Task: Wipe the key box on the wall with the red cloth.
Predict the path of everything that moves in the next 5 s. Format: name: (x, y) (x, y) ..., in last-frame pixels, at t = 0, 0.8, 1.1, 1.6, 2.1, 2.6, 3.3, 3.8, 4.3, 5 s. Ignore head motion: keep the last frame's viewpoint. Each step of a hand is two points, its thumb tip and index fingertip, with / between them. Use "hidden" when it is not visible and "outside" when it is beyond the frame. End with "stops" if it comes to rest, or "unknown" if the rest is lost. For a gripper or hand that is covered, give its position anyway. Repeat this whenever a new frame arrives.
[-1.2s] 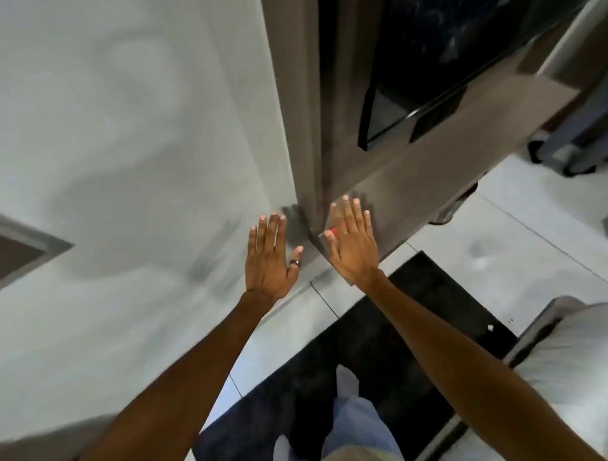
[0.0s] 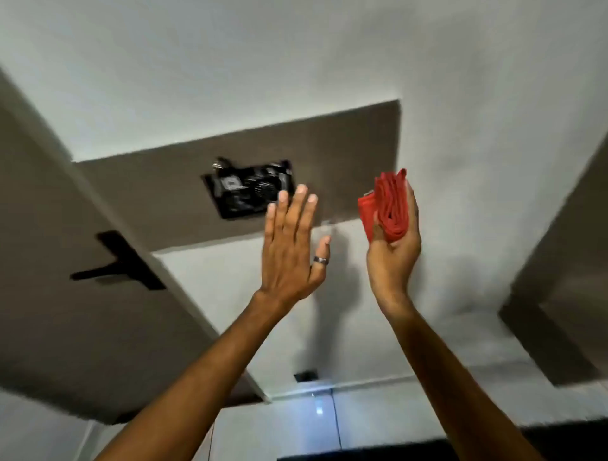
red folded cloth: (386, 206) (269, 166) (265, 167) (267, 168) (269, 178) (319, 139) (268, 166) (259, 168) (272, 187) (275, 185)
left hand: (322, 231)/(304, 193) (193, 178)/(172, 143) (193, 180)/(173, 145) stops
right hand: (371, 227)/(400, 186) (251, 184)/(248, 155) (254, 190)/(245, 161) (249, 185)/(249, 155) (251, 194)/(251, 171) (303, 137)/(315, 113) (248, 183)/(250, 153) (239, 183)/(240, 148) (250, 200)/(252, 169) (260, 197)/(260, 174)

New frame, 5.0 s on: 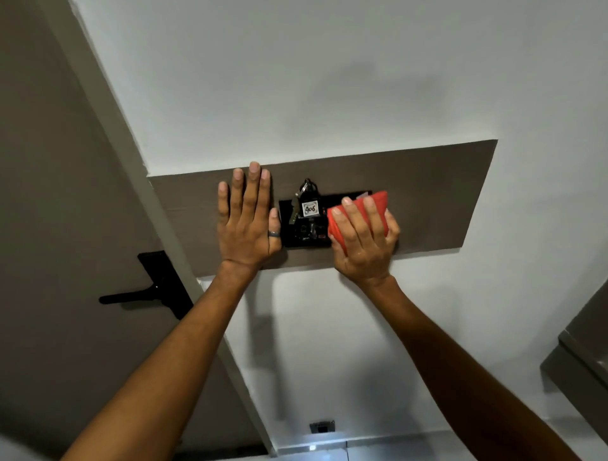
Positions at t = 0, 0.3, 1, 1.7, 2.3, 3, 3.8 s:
red folded cloth: (358, 217) (308, 220) (353, 224) (312, 223) (368, 213) (354, 201) (526, 378)
left hand: (268, 207)/(257, 171) (268, 207)/(257, 171) (263, 206)/(257, 170) (262, 211)/(257, 173) (257, 213)/(255, 178) (258, 211)/(253, 175) (484, 348)/(482, 317)
right hand: (336, 228)/(341, 204) (284, 240)/(283, 213) (330, 232)/(337, 210) (291, 225)/(287, 209) (346, 217)/(350, 195) (331, 212)/(331, 185) (571, 377)/(523, 360)

